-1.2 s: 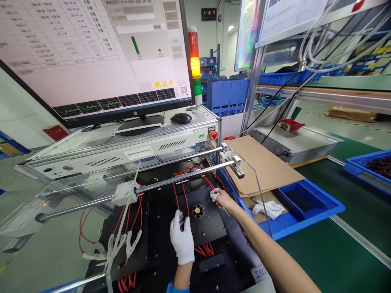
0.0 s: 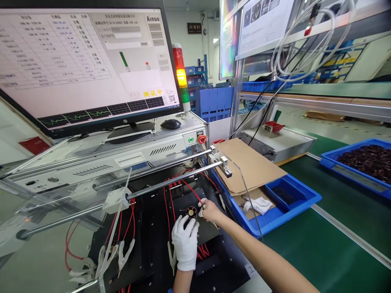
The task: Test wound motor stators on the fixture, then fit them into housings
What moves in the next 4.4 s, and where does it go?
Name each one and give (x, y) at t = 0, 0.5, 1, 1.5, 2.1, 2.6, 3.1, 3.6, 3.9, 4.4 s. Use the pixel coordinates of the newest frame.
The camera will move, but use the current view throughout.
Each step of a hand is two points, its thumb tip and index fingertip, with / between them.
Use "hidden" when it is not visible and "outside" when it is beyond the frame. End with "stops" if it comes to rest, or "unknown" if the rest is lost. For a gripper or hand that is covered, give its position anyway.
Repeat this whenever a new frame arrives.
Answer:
white test clip with red leads: (202, 207) (205, 204) (204, 213) (198, 213) (200, 196) (208, 199) (204, 205) (197, 206) stops
white test clip with red leads: hidden hidden hidden hidden hidden hidden hidden (214, 193) (219, 196) (215, 204)
left hand: (196, 224)/(196, 220) (192, 233)/(197, 228) (196, 227)/(194, 213) (190, 227)/(191, 222) (186, 222)/(187, 219) (197, 220)/(199, 217) (205, 220)/(205, 221) (202, 220)/(203, 218) (201, 223)/(203, 221) (201, 224)/(204, 223)
right hand: (201, 216)/(199, 210) (206, 212)/(202, 205) (207, 220)/(204, 214) (199, 221)/(198, 214) (202, 210)/(198, 202) (202, 204)/(206, 199) (198, 196)/(203, 197) (208, 194)/(210, 191) (219, 204)/(216, 193) (212, 200)/(213, 190)

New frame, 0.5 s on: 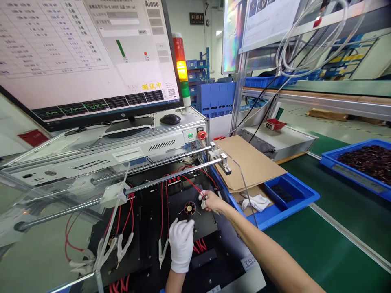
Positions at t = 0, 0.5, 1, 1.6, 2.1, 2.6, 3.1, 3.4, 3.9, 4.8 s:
white test clip with red leads: (203, 200) (202, 209) (196, 209) (198, 193) (206, 196) (202, 201) (195, 203) stops
white test clip with red leads: hidden hidden hidden hidden hidden hidden (213, 189) (218, 193) (213, 201) (208, 199)
left hand: (190, 228)/(194, 223) (193, 222)/(192, 209) (188, 222)/(189, 218) (184, 217)/(185, 214) (195, 216)/(197, 212) (202, 215)/(203, 217) (199, 216)/(201, 214) (199, 219)/(201, 216) (199, 219)/(202, 219) (171, 248)/(171, 241)
right hand: (204, 208)/(200, 201) (205, 216)/(202, 210) (197, 217)/(196, 210) (200, 206)/(196, 198) (201, 200)/(204, 196) (197, 192)/(201, 193) (207, 191)/(208, 187) (217, 201)/(215, 190) (210, 197)/(211, 187) (195, 209)/(189, 203)

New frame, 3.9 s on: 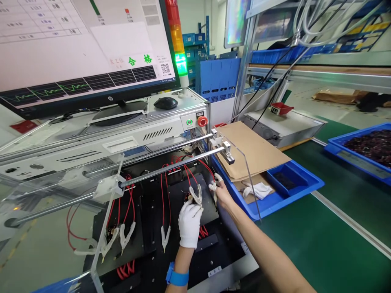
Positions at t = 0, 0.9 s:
left hand: (200, 208)/(203, 208) (173, 234)/(173, 228)
right hand: (211, 186)/(212, 176) (196, 199)/(190, 193)

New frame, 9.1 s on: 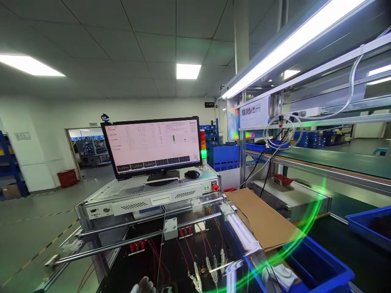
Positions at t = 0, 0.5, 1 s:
white test clip with red leads: (197, 278) (197, 278) (186, 279)

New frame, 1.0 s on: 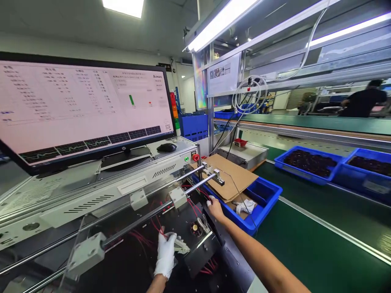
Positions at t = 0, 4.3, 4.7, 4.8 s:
right hand: (209, 201)/(207, 197) outside outside outside

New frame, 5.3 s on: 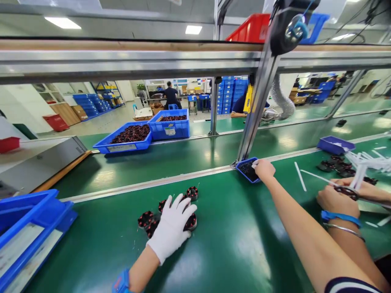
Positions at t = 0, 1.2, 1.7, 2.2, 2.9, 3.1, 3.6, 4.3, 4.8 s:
wound motor stator: (189, 221) (213, 237) (215, 237) (214, 238) (212, 239) (212, 239) (213, 242) (246, 202) (246, 202)
wound motor stator: (192, 194) (192, 194) (192, 194) (192, 194) (192, 194) (192, 194) (192, 194) (196, 193) (211, 253)
small black sleeve: hidden (224, 227) (221, 229) (223, 228) (211, 225) (212, 225) hidden hidden hidden
left hand: (191, 232)/(196, 211) (220, 238)/(220, 234) (220, 239)/(221, 235) (220, 238)/(220, 234) (213, 249)/(205, 213) (212, 249)/(205, 213) (213, 244)/(206, 215) (199, 197)/(197, 190) (215, 259)/(215, 236)
right hand: (256, 167)/(254, 166) (225, 221)/(226, 223) (220, 224)/(222, 229) (227, 229)/(221, 226) (214, 226)/(213, 232) (213, 227)/(214, 228) (216, 232)/(215, 243) (263, 171)/(259, 168) (253, 168)/(253, 168)

